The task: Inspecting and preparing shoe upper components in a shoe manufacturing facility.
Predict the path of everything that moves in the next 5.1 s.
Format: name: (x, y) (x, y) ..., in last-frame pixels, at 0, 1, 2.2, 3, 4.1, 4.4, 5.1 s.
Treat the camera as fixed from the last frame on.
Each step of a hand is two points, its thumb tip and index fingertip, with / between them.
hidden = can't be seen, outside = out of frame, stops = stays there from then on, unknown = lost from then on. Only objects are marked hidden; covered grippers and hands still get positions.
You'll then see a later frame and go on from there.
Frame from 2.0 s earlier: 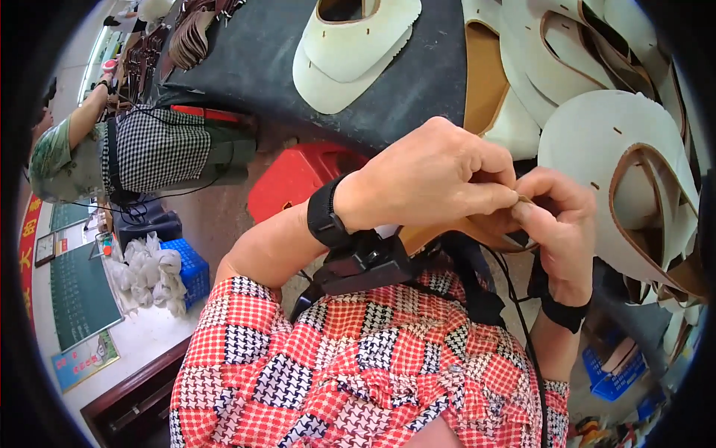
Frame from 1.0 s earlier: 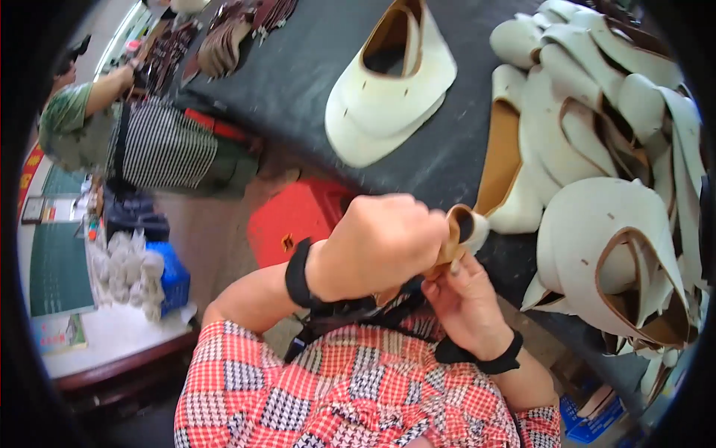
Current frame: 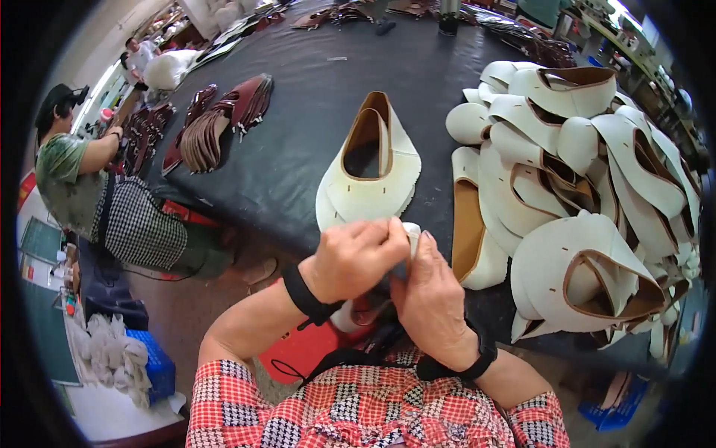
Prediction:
white shoe upper with tan lining: (386, 282) (381, 154) stops
white shoe upper with tan lining: (571, 269) (579, 269) (523, 371) (485, 366) stops
left hand: (384, 239)/(394, 226) (501, 171)/(523, 145) (542, 297)/(541, 289) (501, 284)/(502, 283) (502, 288)/(507, 279) (500, 291)/(507, 283) (504, 304)/(502, 297)
right hand: (402, 273)/(426, 235) (633, 301)/(655, 304) (555, 297)/(549, 286) (513, 299)/(515, 293) (518, 289)/(522, 283) (520, 293)/(526, 285) (520, 297)/(528, 277)

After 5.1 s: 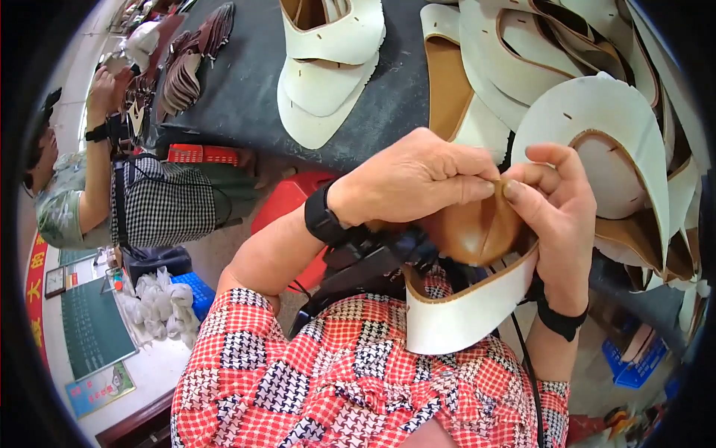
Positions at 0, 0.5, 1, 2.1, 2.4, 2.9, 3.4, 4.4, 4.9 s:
white shoe upper with tan lining: (470, 280) (478, 293) (453, 297) (230, 42) (230, 42) (234, 55) (214, 48) (326, 93) (326, 93)
white shoe upper with tan lining: (593, 151) (593, 151) (593, 151) (637, 179) (619, 203) (582, 234) (582, 298) (551, 281) (557, 300)
left hand: (486, 195)/(488, 186) (493, 210)/(489, 212) (445, 219)/(439, 214) (641, 188)/(674, 134) (623, 269)/(643, 180) (238, 84)/(211, 81) (191, 36)/(191, 31) (568, 295)/(623, 235) (562, 269)/(570, 260)
right hand: (514, 189)/(528, 159) (510, 231)/(506, 195) (469, 228)/(473, 191) (635, 249)/(657, 245) (636, 224)/(645, 210) (648, 231)/(654, 214) (661, 313)/(665, 289) (604, 211)/(618, 211) (585, 279)/(584, 271)

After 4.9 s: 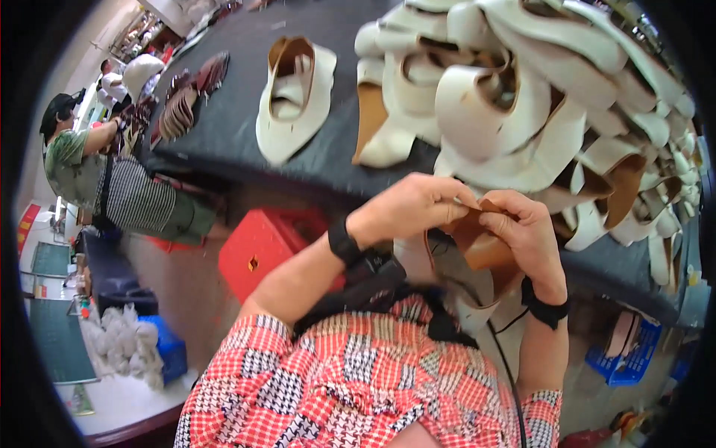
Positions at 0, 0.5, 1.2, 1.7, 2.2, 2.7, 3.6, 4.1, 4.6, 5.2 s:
white shoe upper with tan lining: (475, 255) (446, 258) (433, 245) (441, 255) (450, 268) (444, 261) (426, 248) (434, 268) (431, 268) (449, 254)
left hand: (460, 213)/(468, 208) (443, 214)/(443, 221) (432, 210)/(437, 206) (437, 221)/(441, 215) (442, 229)/(447, 223) (444, 230)/(448, 222) (414, 211)/(414, 217) (426, 235)/(427, 241) (424, 239)/(426, 244) (411, 252)/(410, 247)
right hand: (485, 217)/(483, 213) (460, 225)/(456, 223) (450, 219)/(453, 211) (455, 228)/(457, 220) (461, 236)/(468, 225) (460, 232)/(465, 226) (424, 285)/(426, 271) (445, 256)/(443, 239) (449, 250)/(439, 241) (418, 266)/(419, 248)

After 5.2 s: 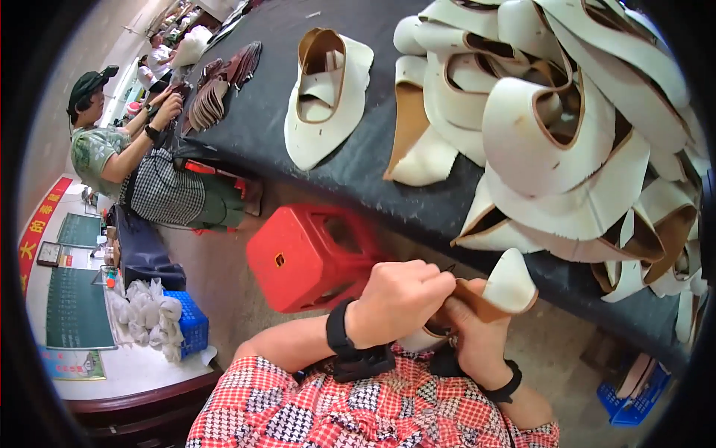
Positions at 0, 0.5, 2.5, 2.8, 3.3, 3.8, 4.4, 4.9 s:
white shoe upper with tan lining: (483, 297) (347, 75) (360, 139) stops
white shoe upper with tan lining: (416, 137) (416, 137) (448, 276) (444, 290) (437, 284) (458, 296) (454, 315) (448, 307)
left hand: (442, 290)/(441, 285) (288, 9)/(286, 7) (423, 254)/(440, 238) (450, 271)/(462, 250) (453, 249)/(456, 250) (453, 266)/(459, 260) (460, 273)/(466, 265) (457, 273)/(461, 269)
right hand: (447, 304)/(451, 282) (363, 292)/(362, 276) (466, 273)/(463, 273) (470, 268)/(462, 266) (467, 268)/(470, 258) (475, 273)/(477, 266) (477, 285)/(478, 277) (475, 283)/(476, 276)

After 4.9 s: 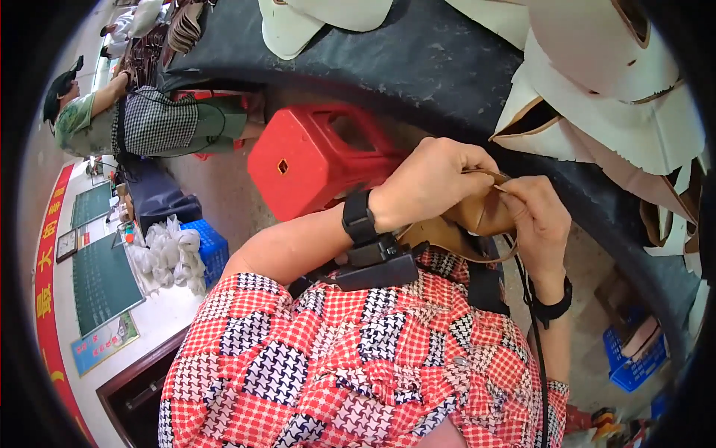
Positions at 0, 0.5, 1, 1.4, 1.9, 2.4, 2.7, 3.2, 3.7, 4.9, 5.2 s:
white shoe upper with tan lining: (472, 218) (476, 217) (475, 220) (472, 225) (472, 239) (471, 237) (464, 237) (448, 236) (427, 230) outside outside
left hand: (486, 179)/(492, 174) (485, 169)/(492, 158) (485, 166)/(492, 157) (480, 173)/(491, 166) (493, 194)/(496, 183) (499, 190)/(493, 196) (486, 191)/(481, 196) (461, 173)/(458, 167) (421, 189)/(419, 183) unknown
right hand: (508, 194)/(511, 185) (506, 177)/(510, 170) (506, 176)/(510, 168) (508, 186)/(516, 177) (509, 199)/(519, 194) (507, 215)/(508, 182) (497, 216)/(500, 186) (473, 184)/(482, 167) (430, 194)/(442, 163) (589, 137)/(590, 137) (667, 197)/(668, 197)

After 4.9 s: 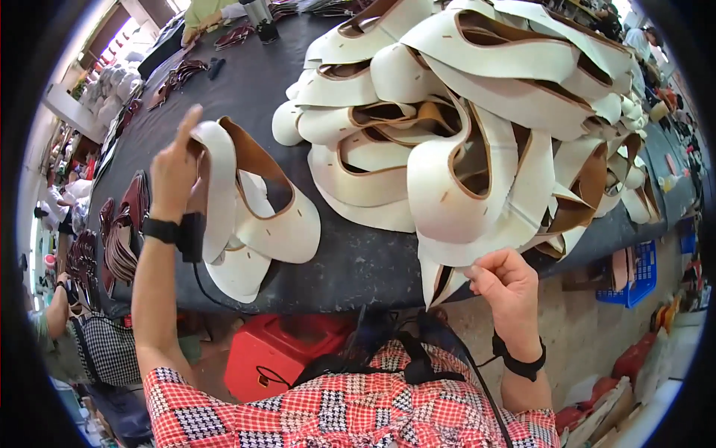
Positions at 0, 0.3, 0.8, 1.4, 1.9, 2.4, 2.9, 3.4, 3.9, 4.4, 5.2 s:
white shoe upper with tan lining: (218, 190) (226, 168) (230, 182) stops
white shoe upper with tan lining: hidden hidden (513, 245) (617, 196) (593, 288) (514, 309) (460, 324) (453, 338) (450, 341) (449, 343) (464, 353)
left hand: (188, 147)/(196, 111) (190, 116)/(190, 82) (455, 305)/(477, 281) (473, 217)/(485, 176) (529, 336)/(546, 264) (519, 311)/(526, 268) (473, 286)/(478, 279) (466, 296)/(465, 290) (446, 305)/(448, 297) (442, 306)/(442, 298) (469, 326)/(477, 311)
right hand: (476, 270)/(476, 268) (542, 239)/(543, 235) (545, 240)/(555, 225) (658, 230)/(667, 231) (613, 330)/(621, 320) (506, 339)/(560, 304) (502, 298)/(495, 288) (483, 302)/(476, 294) (459, 302)/(454, 298) (458, 305)/(452, 301) (485, 324)/(484, 319)

